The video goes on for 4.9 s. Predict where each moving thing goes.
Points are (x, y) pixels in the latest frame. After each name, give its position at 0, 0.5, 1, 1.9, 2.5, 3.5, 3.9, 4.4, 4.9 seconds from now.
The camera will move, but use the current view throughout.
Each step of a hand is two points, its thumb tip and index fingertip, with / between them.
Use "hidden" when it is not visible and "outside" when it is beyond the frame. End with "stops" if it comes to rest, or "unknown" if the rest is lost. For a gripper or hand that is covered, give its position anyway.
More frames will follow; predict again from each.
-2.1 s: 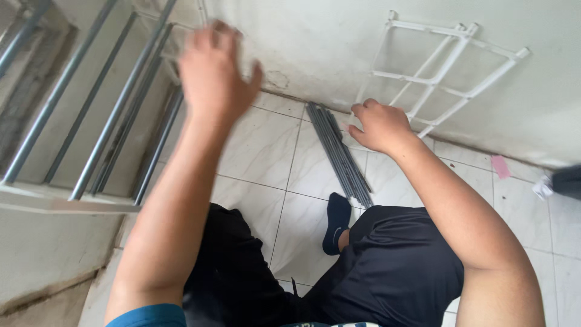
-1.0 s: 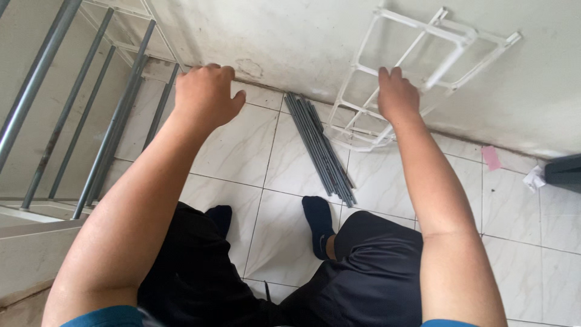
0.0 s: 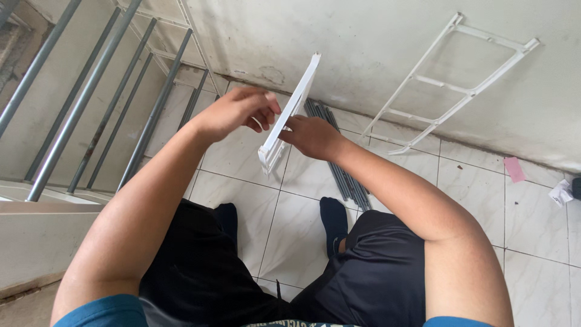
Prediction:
white plastic rack side frame: (286, 123) (259, 117) (235, 106) (239, 95) (233, 105) (237, 111) (233, 109) (237, 110) (247, 117)
gray metal rod: hidden hidden hidden (342, 154) (323, 120) (330, 86) (336, 112) (346, 110) (346, 111)
left hand: (268, 92)/(275, 113) (244, 86)/(253, 94) (217, 70)/(224, 85) (215, 73)/(220, 90) (222, 64)/(231, 89) (242, 79)/(242, 99) (236, 76)/(238, 103) (233, 71)/(240, 91) (235, 76)/(242, 93)
right hand: (292, 138)/(277, 134) (292, 127)/(293, 123) (335, 143)/(341, 141) (346, 162)/(351, 159) (354, 144)/(356, 137) (293, 111)/(298, 79) (288, 103)/(279, 93) (296, 103)/(280, 90) (294, 106)/(277, 93)

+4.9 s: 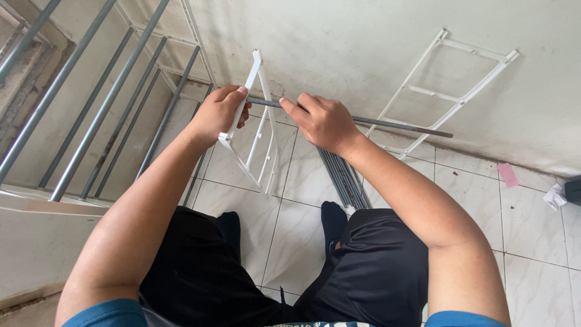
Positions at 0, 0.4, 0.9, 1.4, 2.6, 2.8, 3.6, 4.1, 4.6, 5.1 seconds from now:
white plastic rack side frame: (255, 125) (252, 129) (255, 131) (258, 133) (254, 130) (251, 126) (261, 144) (257, 140) (258, 147) (255, 142)
gray metal rod: (350, 118) (358, 118) (371, 120) (375, 124) (364, 124) (368, 124) (372, 132) (372, 125) (381, 128) (368, 137)
left hand: (244, 87)/(250, 103) (248, 90)/(252, 108) (252, 94)/(256, 113) (255, 91)/(259, 109) (253, 87)/(249, 117) (255, 88)/(251, 116) (252, 93)/(250, 118) (249, 88)/(252, 117) stops
right hand: (299, 114)/(284, 102) (300, 113)/(288, 104) (295, 116)/(299, 111) (297, 117)/(305, 116) (294, 119)/(303, 117) (293, 120)/(305, 120) (289, 130)/(298, 129) (288, 129)/(294, 124) (286, 132)/(292, 126) (286, 135)/(291, 135)

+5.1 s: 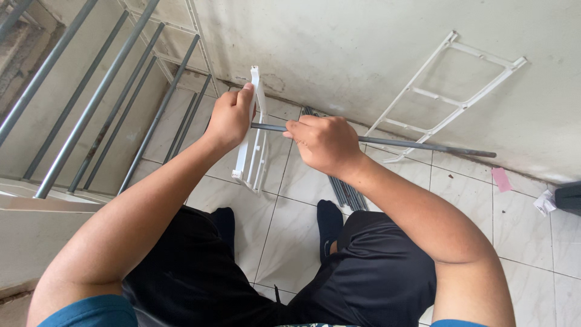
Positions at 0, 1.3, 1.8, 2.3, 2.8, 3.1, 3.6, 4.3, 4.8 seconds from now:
white plastic rack side frame: (254, 138) (250, 136) (244, 125) (247, 133) (251, 129) (243, 128) (253, 133) (255, 127) (248, 123)
gray metal rod: (372, 140) (364, 138) (359, 133) (365, 134) (371, 138) (373, 122) (386, 129) (365, 148) (352, 134)
left hand: (249, 85)/(250, 115) (242, 78)/(248, 109) (245, 72)/(251, 101) (243, 72)/(252, 101) (250, 71)/(255, 102) (245, 68)/(251, 96) (246, 71)/(253, 101) (254, 77)/(253, 110) (248, 66)/(243, 95)
right hand: (288, 133)/(293, 134) (282, 130)/(286, 130) (286, 125)/(289, 116) (282, 126)/(286, 115) (286, 127)/(292, 125) (284, 117)/(292, 110) (277, 119)/(291, 116) (278, 128)/(288, 136) (279, 129)/(283, 108)

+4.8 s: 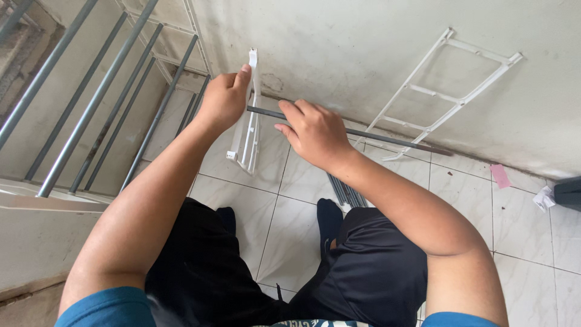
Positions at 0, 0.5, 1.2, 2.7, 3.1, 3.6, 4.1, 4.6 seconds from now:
white plastic rack side frame: (248, 123) (244, 118) (255, 125) (244, 129) (256, 133) (219, 106) (260, 122) (268, 115)
gray metal rod: (350, 132) (363, 115) (381, 135) (367, 138) (372, 132) (374, 145) (317, 157) (319, 160)
left hand: (246, 67)/(242, 95) (239, 67)/(246, 97) (257, 78)/(251, 110) (266, 84)/(254, 116) (262, 82)/(253, 114) (233, 64)/(225, 101) (251, 67)/(251, 103) (253, 95)/(259, 104)
right hand: (278, 128)/(282, 107) (272, 113)/(275, 104) (276, 118)/(281, 113) (285, 120)/(292, 126) (284, 120)/(291, 120) (298, 136)/(298, 141) (270, 130)/(263, 135) (276, 116)/(273, 129)

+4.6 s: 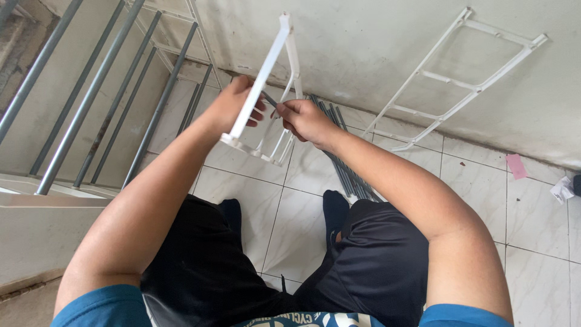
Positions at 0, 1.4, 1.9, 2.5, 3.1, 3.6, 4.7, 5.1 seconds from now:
white plastic rack side frame: (271, 104) (252, 102) (249, 101) (249, 104) (254, 96) (258, 97) stops
gray metal rod: (325, 151) (369, 124) (375, 124) (374, 123) (364, 133) (367, 137) (371, 131) (391, 129)
left hand: (255, 83)/(261, 93) (257, 81)/(258, 104) (259, 81)/(258, 105) (257, 83)/(259, 104) (261, 84)/(258, 107) (262, 85)/(264, 103) (254, 70)/(264, 108) (251, 69)/(269, 113)
right hand: (279, 105)/(276, 119) (294, 108)/(293, 101) (295, 108)/(293, 98) (300, 108)/(293, 95) (288, 112)/(296, 114) (289, 113)/(296, 118) (287, 117)/(295, 116) (285, 116)/(298, 118)

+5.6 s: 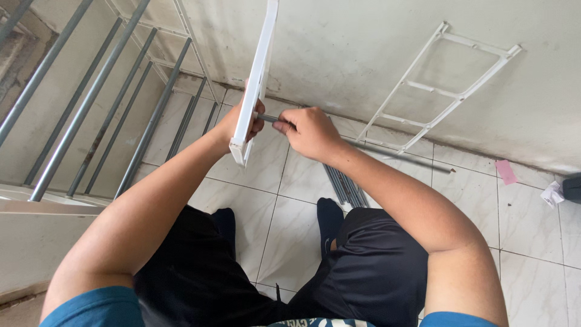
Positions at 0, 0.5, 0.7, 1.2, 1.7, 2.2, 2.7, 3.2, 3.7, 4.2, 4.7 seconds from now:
white plastic rack side frame: (252, 104) (258, 107) (258, 110) (259, 108) (263, 114) (254, 110) (233, 109) (208, 110) stops
gray metal rod: (352, 144) (382, 125) (386, 125) (379, 132) (364, 145) (361, 133) (331, 131) (293, 117) (289, 124) (286, 123) (286, 118)
left hand: (251, 82)/(264, 112) (260, 98)/(262, 118) (260, 99)/(257, 123) (260, 108)/(253, 126) (256, 114)/(257, 121) (260, 107)/(259, 124) (240, 104)/(244, 117) (211, 103)/(217, 116) (208, 104)/(214, 117) (205, 102)/(213, 115) (139, 44)/(137, 35)
right hand: (275, 125)/(283, 129) (286, 116)/(298, 117) (287, 116)/(298, 114) (286, 119)/(298, 127) (283, 124)/(294, 134) (279, 120)/(287, 123) (308, 139)/(312, 101) (369, 106)/(376, 102) (347, 128)/(347, 122) (339, 127)/(341, 127) (344, 124)/(346, 125)

